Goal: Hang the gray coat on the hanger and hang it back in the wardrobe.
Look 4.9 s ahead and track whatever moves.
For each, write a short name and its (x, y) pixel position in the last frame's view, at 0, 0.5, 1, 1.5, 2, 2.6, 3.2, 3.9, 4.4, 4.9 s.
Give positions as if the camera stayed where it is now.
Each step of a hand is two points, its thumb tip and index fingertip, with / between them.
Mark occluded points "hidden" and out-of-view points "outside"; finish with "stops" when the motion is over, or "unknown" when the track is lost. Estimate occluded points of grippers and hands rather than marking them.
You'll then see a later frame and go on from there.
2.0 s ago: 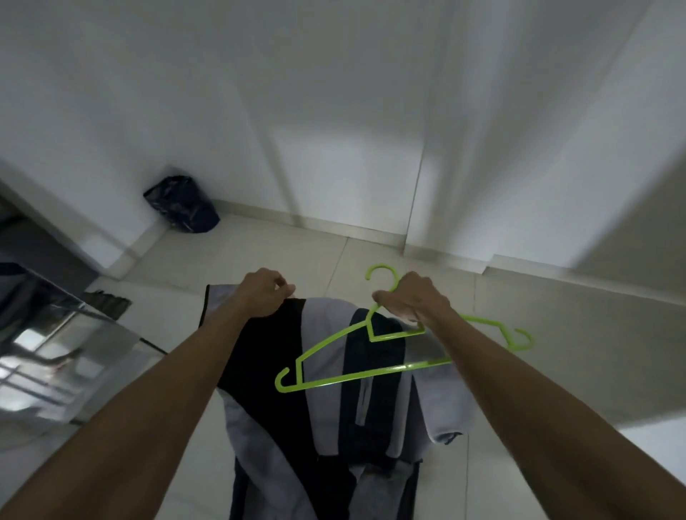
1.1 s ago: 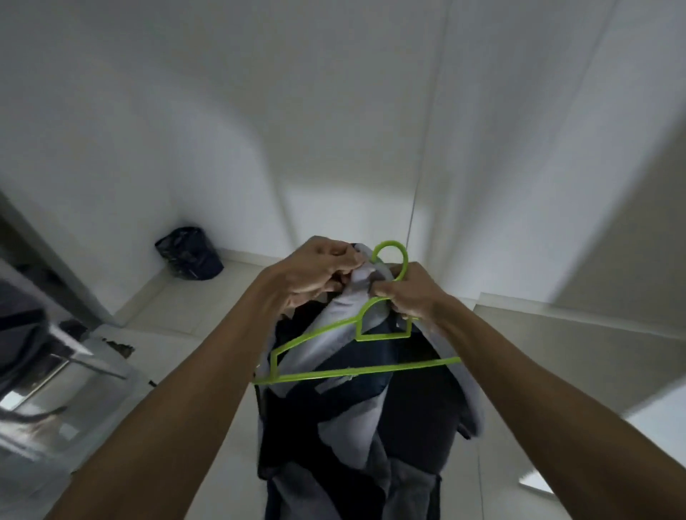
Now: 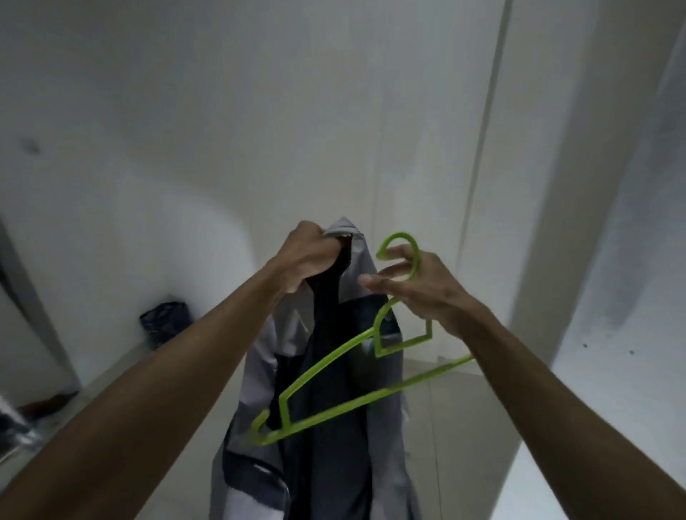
gray and navy jacket: (322, 391) (311, 400) (314, 380) (283, 366) (267, 367) (210, 379) (192, 383) (201, 360) (194, 355) (192, 359)
lime green plastic hanger: (394, 348) (383, 308) (372, 260) (428, 296) (358, 293) (243, 316) (270, 283) (263, 245) (258, 243) (246, 250)
left hand: (341, 241)/(336, 257) (316, 293)/(314, 261) (285, 323)/(293, 321) (240, 247)/(222, 249) (247, 203)/(231, 221) (221, 238)/(213, 229) (131, 273)/(124, 264) (195, 204)/(195, 205) (192, 189)/(195, 225) (178, 189)/(198, 226)
right hand: (361, 281)/(376, 266) (362, 216)/(363, 229) (363, 171)/(367, 188) (430, 210)/(431, 227) (358, 216)/(376, 220) (245, 267)/(244, 276) (263, 226)/(260, 243) (223, 181)/(229, 191) (215, 206)/(247, 218) (313, 210)/(297, 208)

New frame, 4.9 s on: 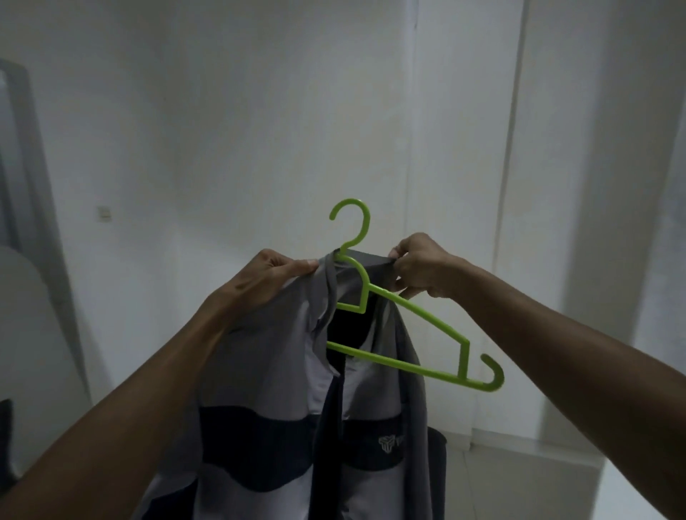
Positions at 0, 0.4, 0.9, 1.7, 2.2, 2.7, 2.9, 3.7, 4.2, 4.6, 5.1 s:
gray and navy jacket: (305, 402) (308, 401) (313, 389) (373, 371) (359, 361) (358, 352) (366, 345) (369, 368) (381, 371) (398, 368) (385, 373)
lime green plastic hanger: (356, 306) (342, 298) (338, 291) (356, 264) (375, 230) (357, 264) (367, 250) (377, 286) (396, 281) (428, 268) (410, 274)
left hand: (319, 257)/(308, 286) (304, 253)/(299, 277) (302, 259)/(287, 285) (315, 243)/(307, 259) (341, 234)/(330, 258) (320, 232)/(304, 261) (322, 235)/(322, 247) (362, 252)/(357, 268) (358, 254)/(344, 262) (311, 279)/(295, 298) (309, 277)/(314, 278)
right hand: (399, 273)/(388, 271) (365, 271)/(373, 273) (429, 275)/(426, 287) (431, 254)/(469, 255) (388, 255)/(407, 278) (402, 250)/(406, 263) (411, 224)/(414, 243) (381, 192)/(367, 192) (387, 187)/(380, 187) (412, 165)/(422, 185) (400, 172)/(410, 192)

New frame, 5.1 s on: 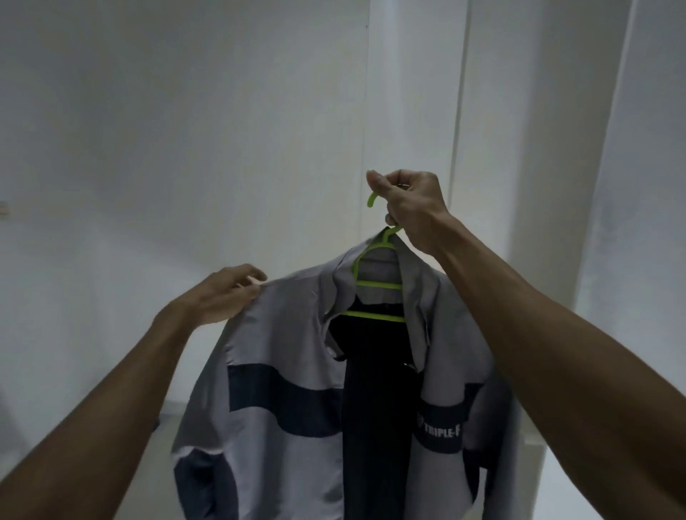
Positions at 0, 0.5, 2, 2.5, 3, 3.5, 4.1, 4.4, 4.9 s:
gray and navy jacket: (354, 391) (339, 388) (347, 420) (383, 435) (669, 499) outside outside outside outside
lime green plastic hanger: (378, 282) (348, 280) (354, 277) (431, 280) (633, 285) outside outside outside outside
left hand: (264, 286)/(270, 288) (297, 265)/(290, 282) (289, 288)/(272, 291) (406, 316)/(374, 263) (553, 278)/(537, 293) outside outside outside outside
right hand: (367, 171)/(378, 193) (391, 225)/(393, 209) (433, 255)/(438, 267) (528, 271)/(543, 279) outside outside outside outside outside

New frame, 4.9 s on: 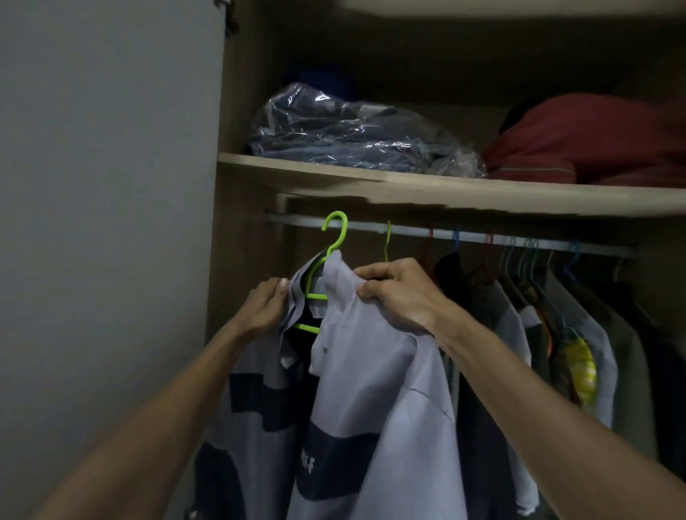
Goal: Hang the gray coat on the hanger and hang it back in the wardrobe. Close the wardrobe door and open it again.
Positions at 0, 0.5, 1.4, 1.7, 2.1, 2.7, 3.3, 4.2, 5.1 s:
gray and navy jacket: (338, 402) (342, 340) (316, 334) (311, 350) (305, 391) (332, 444) (332, 444) (332, 444) hidden
lime green plastic hanger: (316, 294) (352, 213) (343, 231) (340, 232) (338, 234) (393, 240) (393, 240) hidden hidden
wide white wardrobe door: (107, 247) (107, 247) (107, 247) (107, 247) (107, 247) (107, 247) (107, 247) (253, 302) (320, 285)
left hand: (285, 276)/(283, 302) (305, 238)/(302, 235) (317, 220)/(315, 211) (312, 231)/(311, 217) (298, 252)/(295, 235) (224, 357)/(195, 321) unknown
right hand: (357, 291)/(352, 276) (352, 244)/(348, 250) (322, 270)/(333, 259) (318, 272)/(327, 264) (326, 282)/(328, 272) (291, 317)/(290, 275) outside (143, 162)/(191, 140) (464, 245)/(441, 197)

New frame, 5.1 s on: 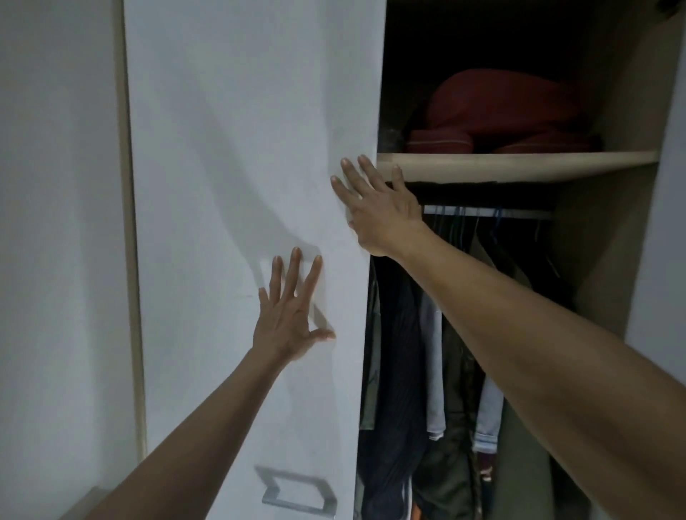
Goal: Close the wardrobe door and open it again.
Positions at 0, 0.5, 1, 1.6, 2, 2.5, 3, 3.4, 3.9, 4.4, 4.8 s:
wide white wardrobe door: (252, 257) (243, 271) (263, 295) stops
mirrored wardrobe door: (662, 268) (662, 268) (662, 268) (662, 268) outside (572, 330) (497, 294) (501, 296) (491, 337) (457, 312) (457, 312)
left hand: (338, 334)/(313, 256) (344, 321)/(320, 257) (623, 441)/(567, 333) unknown
right hand: (362, 212)/(337, 169) (391, 240)/(373, 208) outside unknown

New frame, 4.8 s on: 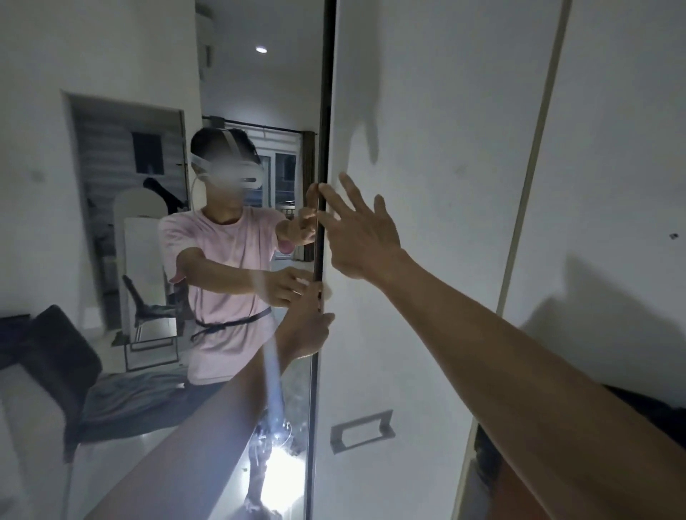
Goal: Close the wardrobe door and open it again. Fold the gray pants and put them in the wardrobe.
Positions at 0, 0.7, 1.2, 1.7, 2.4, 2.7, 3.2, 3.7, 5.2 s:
narrow white wardrobe door: (423, 247) (518, 326) (639, 295) (651, 292) (675, 294) outside outside hidden hidden
left hand: (328, 315)/(327, 299) (552, 453)/(513, 350) outside outside outside outside/(628, 295) outside/(47, 450) unknown
right hand: (339, 242)/(318, 205) (537, 208)/(538, 171) outside outside outside outside (275, 384)/(260, 344) unknown

